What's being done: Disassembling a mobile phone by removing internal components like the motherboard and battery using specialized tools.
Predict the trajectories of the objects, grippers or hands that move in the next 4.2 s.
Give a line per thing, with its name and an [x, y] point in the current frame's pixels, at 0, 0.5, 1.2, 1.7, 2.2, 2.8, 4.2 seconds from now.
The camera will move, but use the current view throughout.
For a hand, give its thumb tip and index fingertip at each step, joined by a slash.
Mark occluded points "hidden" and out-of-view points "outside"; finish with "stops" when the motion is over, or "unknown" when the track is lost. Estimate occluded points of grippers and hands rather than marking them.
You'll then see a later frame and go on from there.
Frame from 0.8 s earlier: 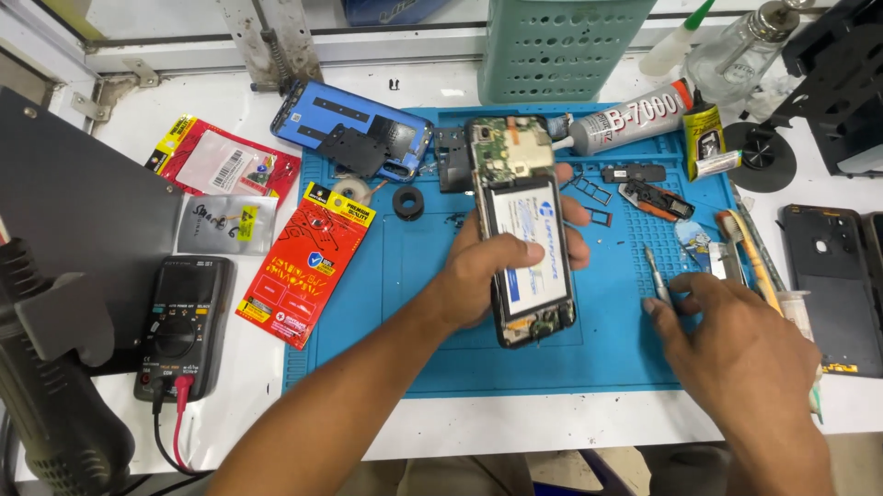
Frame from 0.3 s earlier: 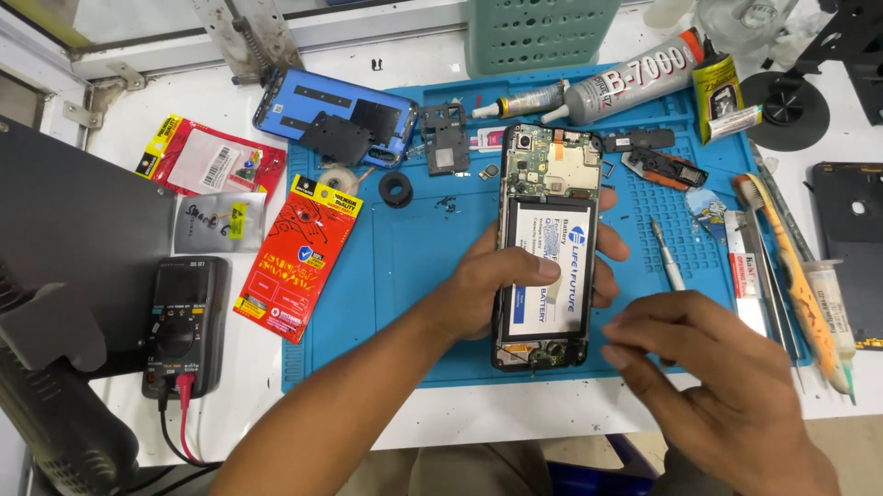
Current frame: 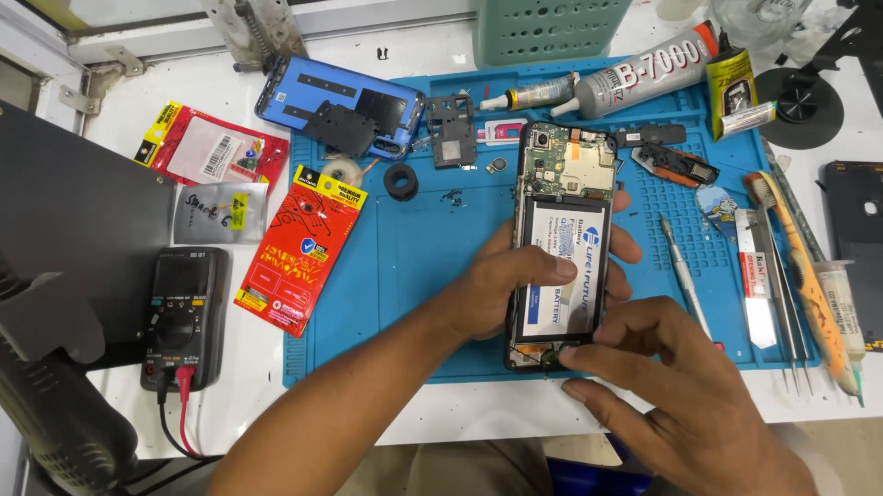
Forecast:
opened phone with exposed battery: [563, 248] [571, 256] [567, 252] [562, 248] [558, 248] [549, 241] [544, 238]
small green circuit board: [552, 358] [576, 363] [607, 370] [619, 360] [679, 350] [723, 315] [724, 341]
left hand: [572, 270]/[623, 200] [582, 272]/[628, 211] [577, 268]/[624, 203] [573, 265]/[620, 201] [566, 263]/[620, 196] [558, 254]/[613, 188] [550, 247]/[602, 182]
right hand: [578, 394]/[571, 353] [570, 386]/[556, 356] [602, 396]/[615, 368] [625, 390]/[632, 353] [681, 370]/[709, 325] [712, 334]/[762, 300] [731, 350]/[759, 328]

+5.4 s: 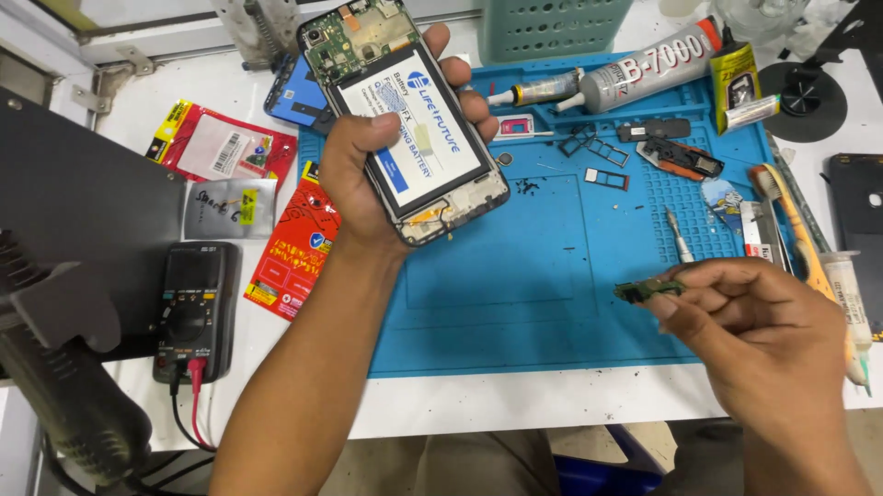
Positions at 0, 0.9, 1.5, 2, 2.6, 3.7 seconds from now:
opened phone with exposed battery: [403, 118] [435, 130] [578, 222] [598, 240] [617, 262] [593, 310]
small green circuit board: [648, 289] [497, 254] [402, 232] stops
left hand: [392, 127]/[445, 34] [437, 147]/[488, 50] [583, 255]/[647, 161] [610, 269]/[660, 206] [630, 294]/[656, 247] [528, 338]/[583, 204]
right hand: [658, 301]/[680, 281] [536, 251]/[539, 228] [639, 317]/[641, 304] [640, 297]/[622, 315] [646, 290]/[616, 264] [591, 332]/[583, 264]

